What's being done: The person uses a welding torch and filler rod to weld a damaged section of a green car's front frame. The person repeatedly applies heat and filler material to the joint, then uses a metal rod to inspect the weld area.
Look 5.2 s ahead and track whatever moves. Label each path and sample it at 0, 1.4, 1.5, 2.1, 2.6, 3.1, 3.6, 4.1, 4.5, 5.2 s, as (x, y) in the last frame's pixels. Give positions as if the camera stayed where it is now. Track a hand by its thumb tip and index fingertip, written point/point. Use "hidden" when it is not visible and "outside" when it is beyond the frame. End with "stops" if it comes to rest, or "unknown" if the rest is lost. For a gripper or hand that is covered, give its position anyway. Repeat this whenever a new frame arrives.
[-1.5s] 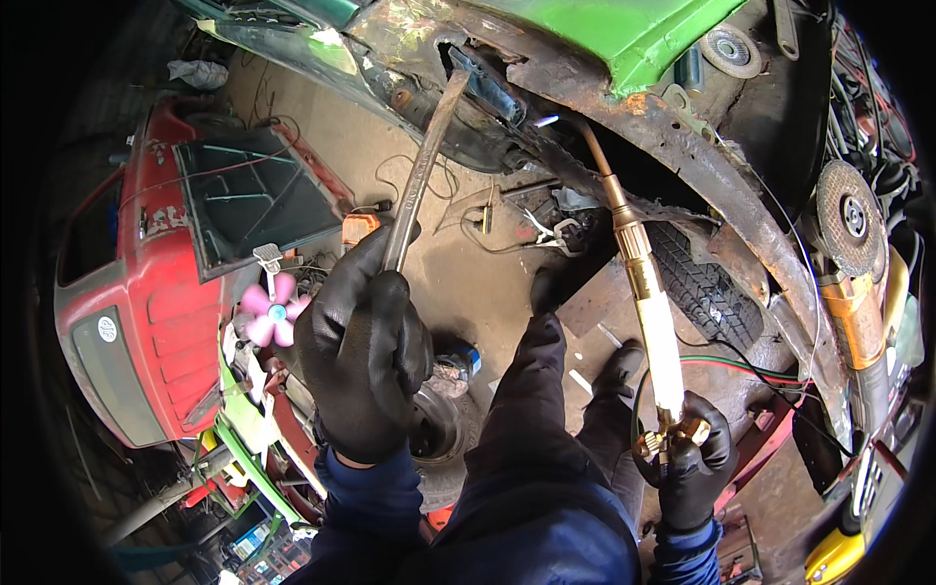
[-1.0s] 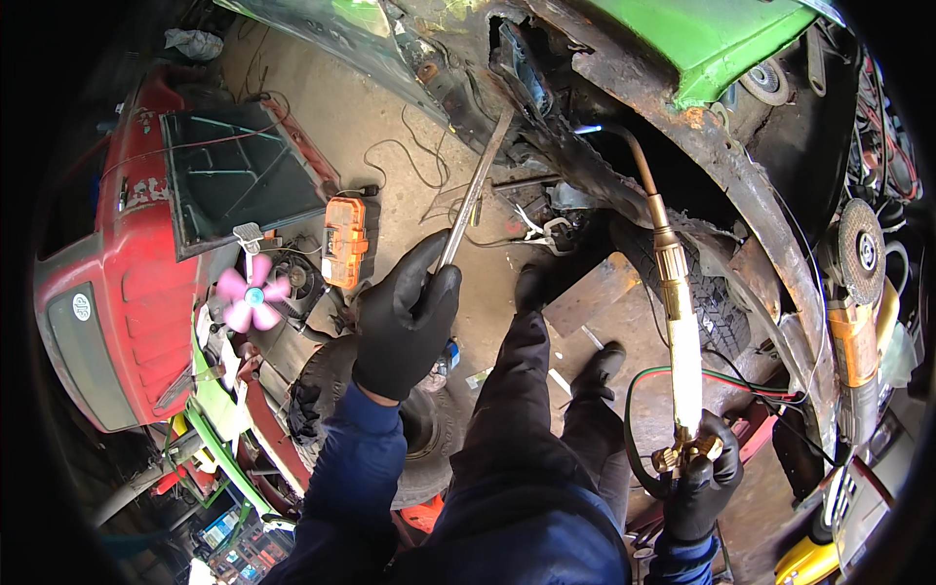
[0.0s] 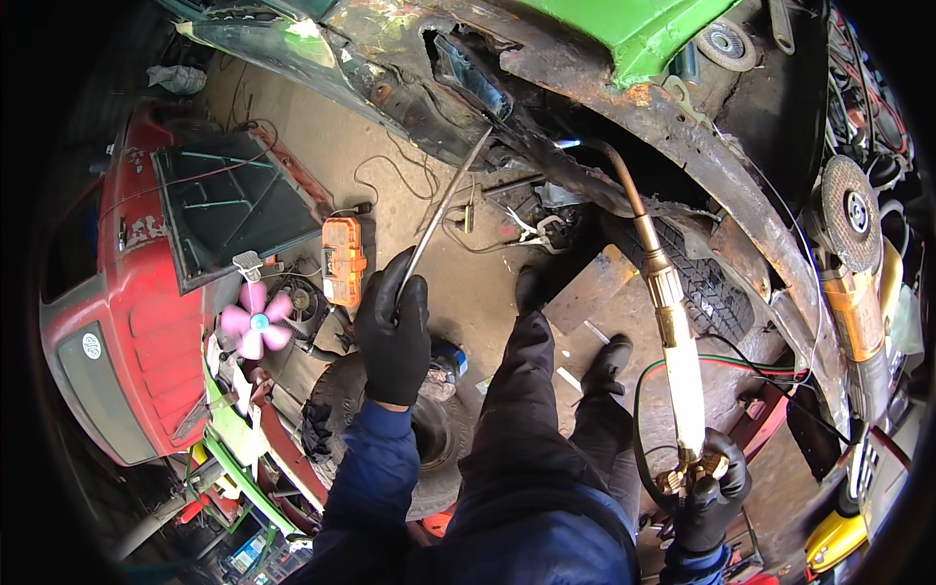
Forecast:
brass welding torch: (668, 307) (648, 295) (646, 292) (610, 241) (600, 227) (590, 223) (588, 220) (588, 221) (614, 239) (596, 224)
long steel wrench-like rod: (437, 216) (427, 184) (426, 181) (420, 164) stops
left hand: (417, 284)/(410, 253) (406, 250)/(410, 226) (404, 246)/(408, 222) (391, 232)/(390, 206) stops
right hand: (705, 484)/(706, 437) (687, 462)/(696, 432) (687, 461)/(695, 431) (673, 428)/(664, 383) (672, 409)/(655, 366) (669, 402)/(647, 362) (667, 400)/(648, 360) (670, 398)/(647, 360) (679, 408)/(666, 370) (685, 400)/(652, 362)

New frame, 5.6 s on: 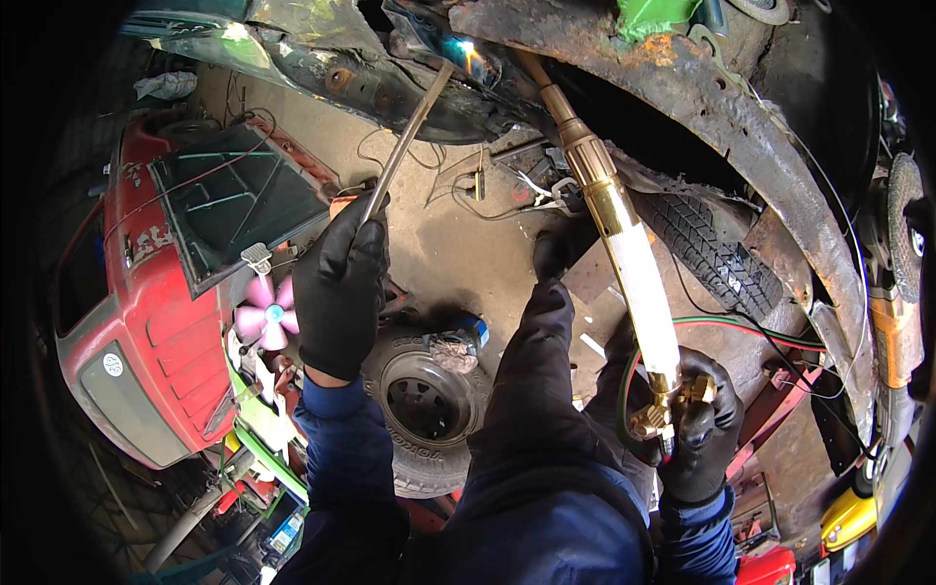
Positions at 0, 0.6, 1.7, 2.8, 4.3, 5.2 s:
brass welding torch: (607, 203) (631, 210) (644, 238) (643, 241) (534, 361) (560, 245)
long steel wrench-like rod: (401, 148) (400, 148) (403, 145) (404, 150) (391, 182) (391, 182)
left hand: (373, 231)/(374, 201) (373, 232)/(374, 201) (377, 228)/(382, 205) (388, 215)/(395, 191) (549, 438)/(546, 428) (510, 259)/(509, 251)
right hand: (705, 417)/(674, 359) (713, 422)/(683, 367) (716, 442)/(684, 384) (712, 444)/(690, 387) (575, 482)/(592, 438) (566, 338)/(604, 337)

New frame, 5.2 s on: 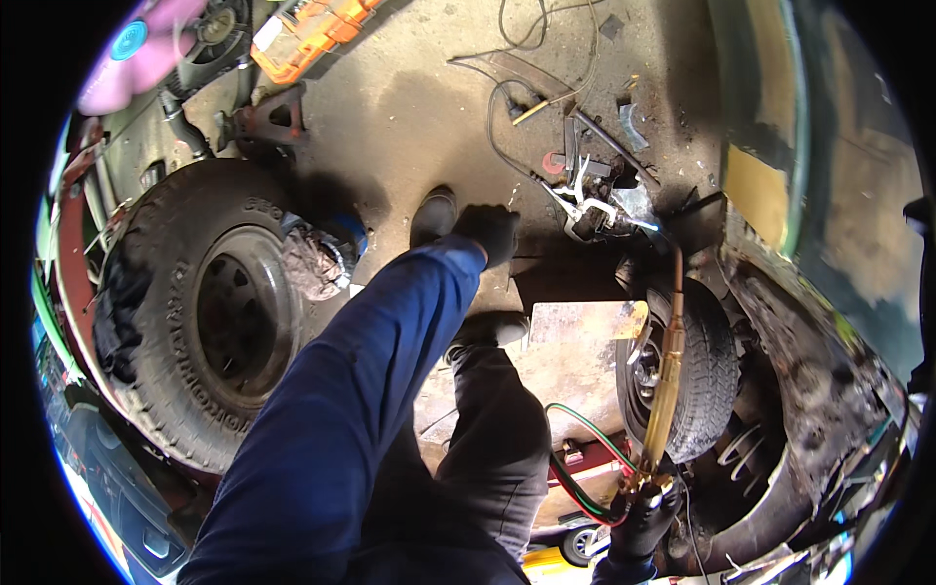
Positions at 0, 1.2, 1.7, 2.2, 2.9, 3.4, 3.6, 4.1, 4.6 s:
brass welding torch: (671, 358) (660, 343) (655, 415) (672, 537) (769, 511) (819, 496) (828, 486) (836, 476) (839, 473)
thin looped filler wire: hidden hidden (492, 261) (513, 421) (719, 515) (791, 491) (802, 478) (818, 456) (819, 453)
left hand: (513, 237)/(511, 223) (531, 159)/(529, 156) (454, 303)/(462, 281) (477, 445)/(481, 436) (673, 557)/(696, 531) (748, 534)/(754, 513) (765, 517)/(766, 498) (784, 494)/(778, 480) (784, 492)/(778, 479)
right hand: (655, 487)/(646, 475) (643, 459)/(645, 440) (650, 550)/(647, 507) outside/(647, 581) outside/(717, 554) (749, 584)/(748, 543) (759, 577)/(754, 535) (773, 571)/(763, 524) (780, 567)/(769, 520)

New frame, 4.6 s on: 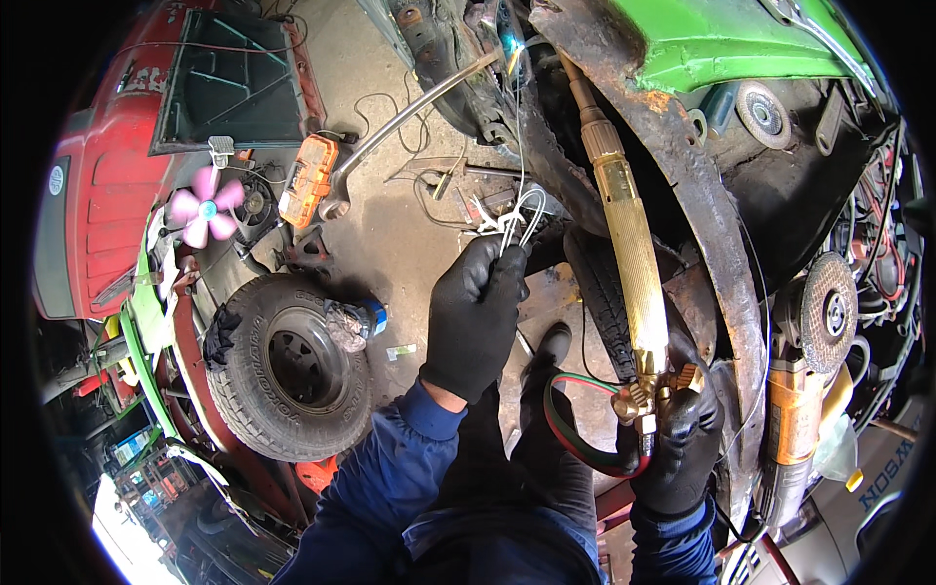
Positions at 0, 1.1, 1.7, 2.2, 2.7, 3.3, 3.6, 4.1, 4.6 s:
right hand: (701, 399)/(660, 343) (684, 388)/(661, 345) (681, 403)/(650, 353) (678, 390)/(654, 356) (686, 394)/(656, 346) stops

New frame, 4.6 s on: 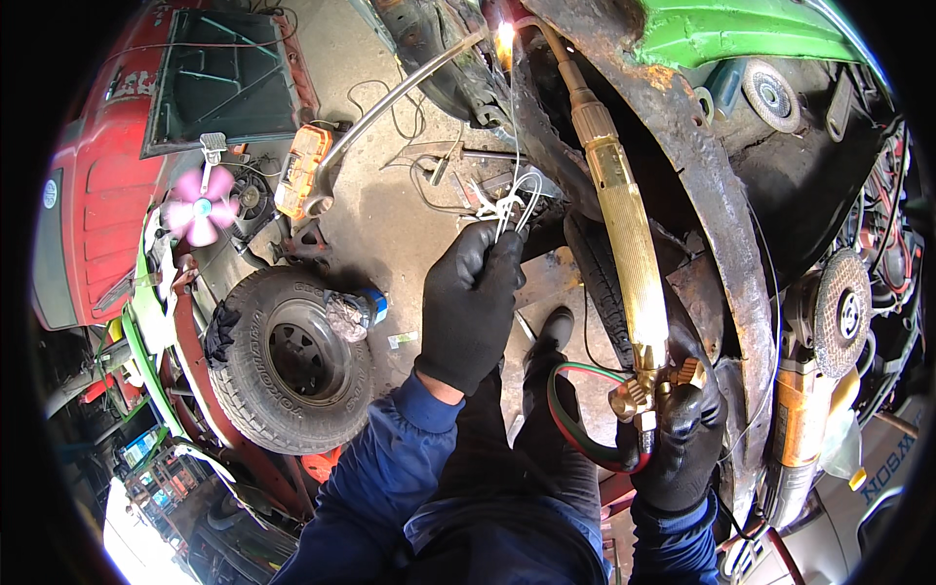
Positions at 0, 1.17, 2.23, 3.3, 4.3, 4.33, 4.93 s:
brass welding torch: (607, 164) (605, 173) (590, 337) (614, 498) (511, 427) (519, 420) (551, 405)
thin looped filler wire: (515, 178) (511, 180) (484, 344) (264, 334) (325, 136) (328, 124) (316, 125)
left hand: (514, 241)/(522, 240) (510, 245)/(518, 244) (477, 393)/(489, 385) (318, 379)/(329, 361) (349, 176)/(353, 149) (349, 173)/(354, 148) (342, 169)/(349, 148)
right hand: (696, 393)/(656, 348) (681, 398)/(663, 343) (645, 515)/(647, 447) outside/(657, 549) outside/(524, 539) outside/(527, 537) outside/(564, 528)

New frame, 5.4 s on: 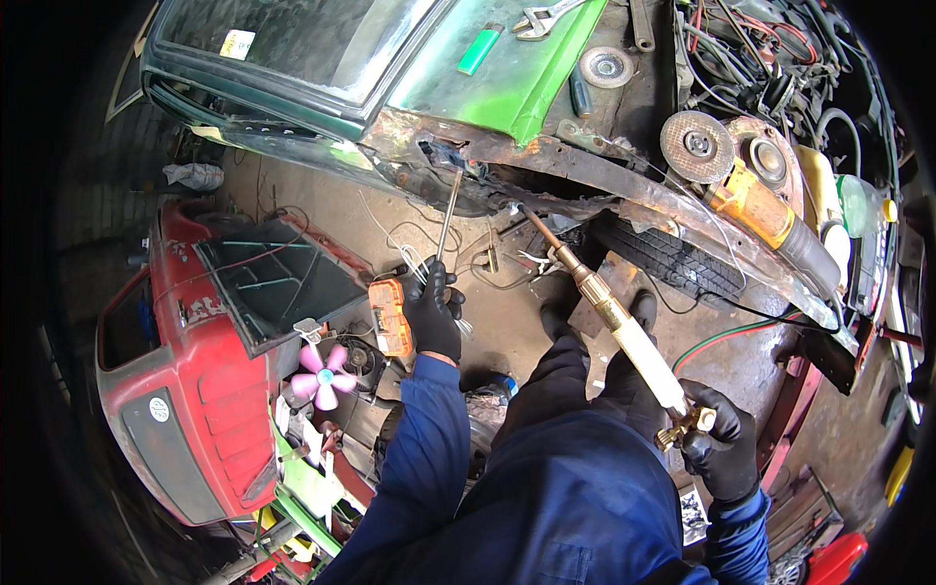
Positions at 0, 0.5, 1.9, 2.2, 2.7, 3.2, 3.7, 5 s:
long steel wrench-like rod: (445, 231) (445, 232) (453, 229) (452, 226) (451, 225) (446, 318) (432, 270) (457, 240)
thin looped filler wire: (409, 257) (411, 250) (408, 256) (410, 256) (416, 254) (421, 357) (405, 314) (419, 286)
left hand: (435, 268)/(435, 262) (438, 264)/(441, 259) (435, 267)/(444, 266) (436, 267)/(446, 270) (444, 267)/(448, 266) (442, 363)/(448, 367) (430, 326)/(438, 326) (445, 296)/(450, 297)
right hand: (678, 441)/(682, 394) (665, 440)/(668, 393) (683, 404)/(676, 358) (683, 400)/(677, 358) (675, 397)/(672, 363) (660, 416)/(663, 377) (649, 422)/(656, 383) (677, 411)/(671, 379)

